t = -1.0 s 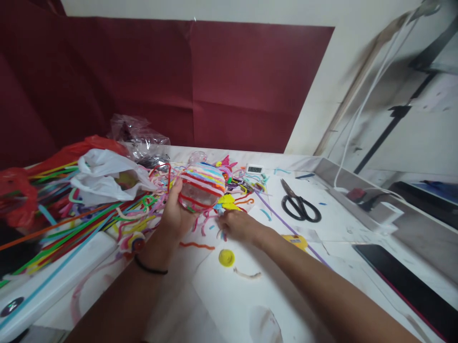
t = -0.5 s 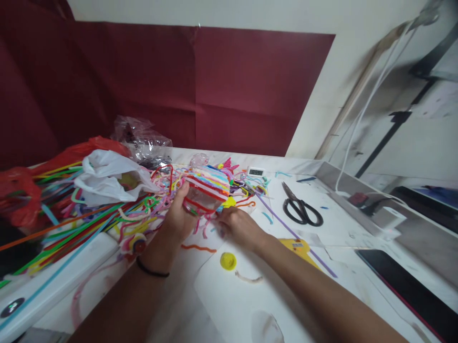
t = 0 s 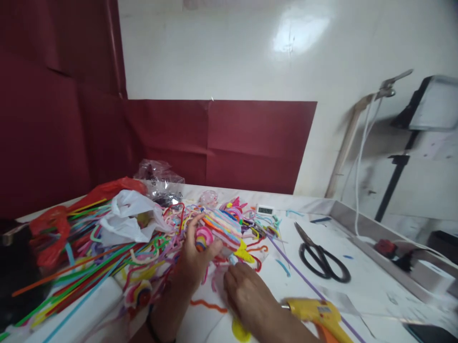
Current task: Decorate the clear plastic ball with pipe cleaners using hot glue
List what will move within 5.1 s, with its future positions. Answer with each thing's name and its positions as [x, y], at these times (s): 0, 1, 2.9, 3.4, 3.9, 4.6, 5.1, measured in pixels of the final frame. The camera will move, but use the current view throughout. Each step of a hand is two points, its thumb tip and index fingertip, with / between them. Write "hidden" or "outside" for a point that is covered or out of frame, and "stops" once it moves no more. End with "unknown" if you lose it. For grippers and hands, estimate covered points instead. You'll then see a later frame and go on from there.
clear plastic ball decorated with pipe cleaners: [217, 235] [235, 249] [227, 244] [224, 242] [237, 254] [231, 245] [213, 228]
short dark blue pipe cleaner piece: hidden hidden hidden [215, 265] [253, 257] [263, 261] [251, 307]
left hand: [218, 241]/[204, 216] [241, 266]/[226, 230] [234, 253]/[214, 226] [230, 246]/[216, 225] [241, 266]/[229, 232] [233, 253]/[218, 223] [218, 235]/[199, 211]
right hand: [232, 286]/[227, 290] [268, 275]/[263, 274] [151, 303]/[150, 309] [220, 282]/[215, 261] [257, 267]/[255, 261] [269, 271]/[260, 266] [245, 268]/[246, 268]

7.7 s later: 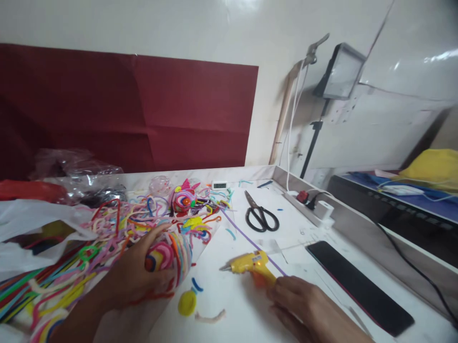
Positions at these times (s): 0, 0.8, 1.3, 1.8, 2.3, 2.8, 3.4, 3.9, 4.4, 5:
clear plastic ball decorated with pipe cleaners: [169, 257] [169, 253] [172, 262] [179, 252] [173, 250] [171, 258] [168, 254] [169, 257] stops
short dark blue pipe cleaner piece: [197, 285] [197, 285] [197, 285] [197, 285] [197, 285] [197, 285] [197, 285] [195, 271] [165, 267] [169, 265]
left hand: [168, 266]/[166, 227] [166, 253]/[162, 223] [174, 260]/[165, 233] [186, 260]/[175, 230] [184, 259]/[170, 226] [170, 278]/[167, 234] [165, 274]/[163, 227] [166, 277]/[165, 230] stops
right hand: [272, 304]/[268, 316] outside unknown

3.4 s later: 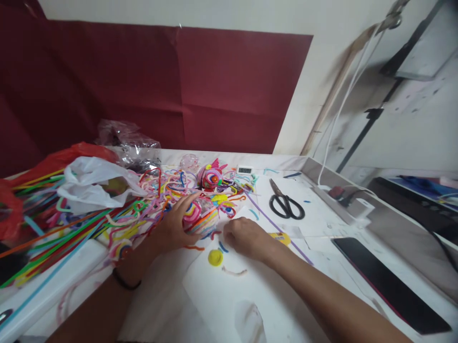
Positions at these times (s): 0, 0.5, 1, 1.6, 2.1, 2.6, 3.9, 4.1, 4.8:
clear plastic ball decorated with pipe cleaners: [200, 216] [204, 218] [204, 220] [204, 220] [210, 222] [210, 226] [211, 211] [204, 213] [202, 219]
short dark blue pipe cleaner piece: [223, 247] [223, 234] [204, 224] [210, 224] [231, 246] stops
tangle of colorful pipe cleaner scraps: [170, 188] [170, 188] [170, 188] [170, 188] [170, 188] [170, 188] [168, 195] [167, 194] [163, 195]
left hand: [197, 231]/[197, 194] [198, 233]/[199, 196] [199, 234]/[200, 197] [198, 235]/[202, 197] [202, 242]/[207, 201] [196, 241]/[200, 199] [139, 219]/[142, 223] [137, 221]/[141, 225] [136, 214]/[143, 214]
right hand: [230, 236]/[228, 242] [230, 239]/[226, 244] [209, 220]/[204, 226] [206, 220]/[199, 216] [227, 230]/[220, 217] [208, 242]/[203, 209] [210, 226]/[212, 195] [205, 228]/[205, 199] [202, 234]/[198, 207]

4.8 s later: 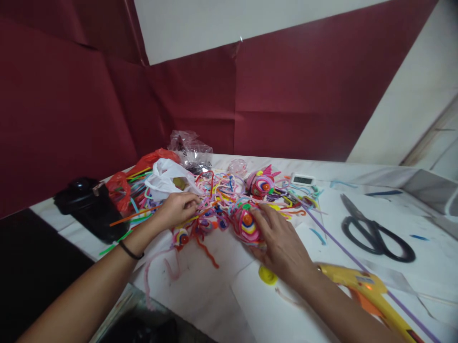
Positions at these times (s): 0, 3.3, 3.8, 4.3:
tangle of colorful pipe cleaner scraps: [217, 193] [212, 180] [210, 179] [219, 178]
left hand: [195, 207]/[200, 208] [223, 184]/[231, 187] [219, 198]/[216, 201] [227, 181]/[224, 183]

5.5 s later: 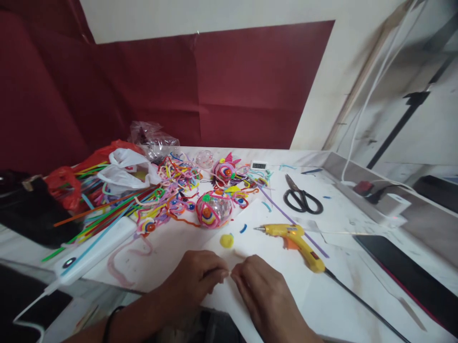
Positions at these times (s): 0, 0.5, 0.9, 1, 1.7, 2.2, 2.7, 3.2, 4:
short cream pipe cleaner piece: [230, 274] [229, 267] [229, 260] [229, 258] [233, 258] [233, 259] [241, 244] [228, 217] [225, 222]
left hand: [227, 271]/[226, 286] [225, 267]/[224, 280] [225, 258]/[221, 269] [228, 258]/[223, 268] [231, 255]/[222, 266] [232, 255]/[222, 267] [212, 235]/[211, 200] [216, 221]/[216, 187] [217, 217]/[214, 186]
right hand: [236, 274]/[233, 287] [236, 269]/[234, 282] [239, 261]/[240, 273] [237, 256]/[240, 270] [241, 253]/[243, 265] [237, 250]/[239, 265] [249, 238]/[250, 251] [233, 212]/[237, 221] [229, 216]/[231, 224]

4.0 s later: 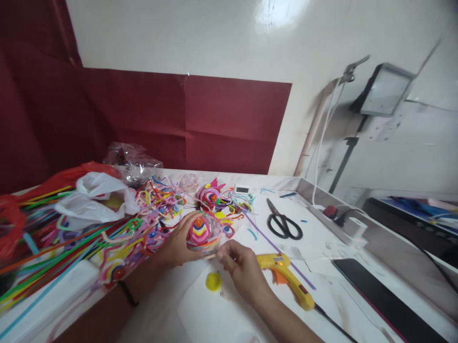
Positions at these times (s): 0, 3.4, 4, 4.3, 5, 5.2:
clear plastic ball decorated with pipe cleaners: [204, 233] hidden hidden [219, 256] [227, 251] [229, 253]
short cream pipe cleaner piece: [212, 255] [251, 249] [251, 249] hidden hidden hidden
right hand: [219, 251]/[220, 261] [256, 198]/[257, 197] [253, 216]/[251, 210] [232, 264]/[223, 227] [228, 264]/[229, 226] [229, 261]/[228, 225]

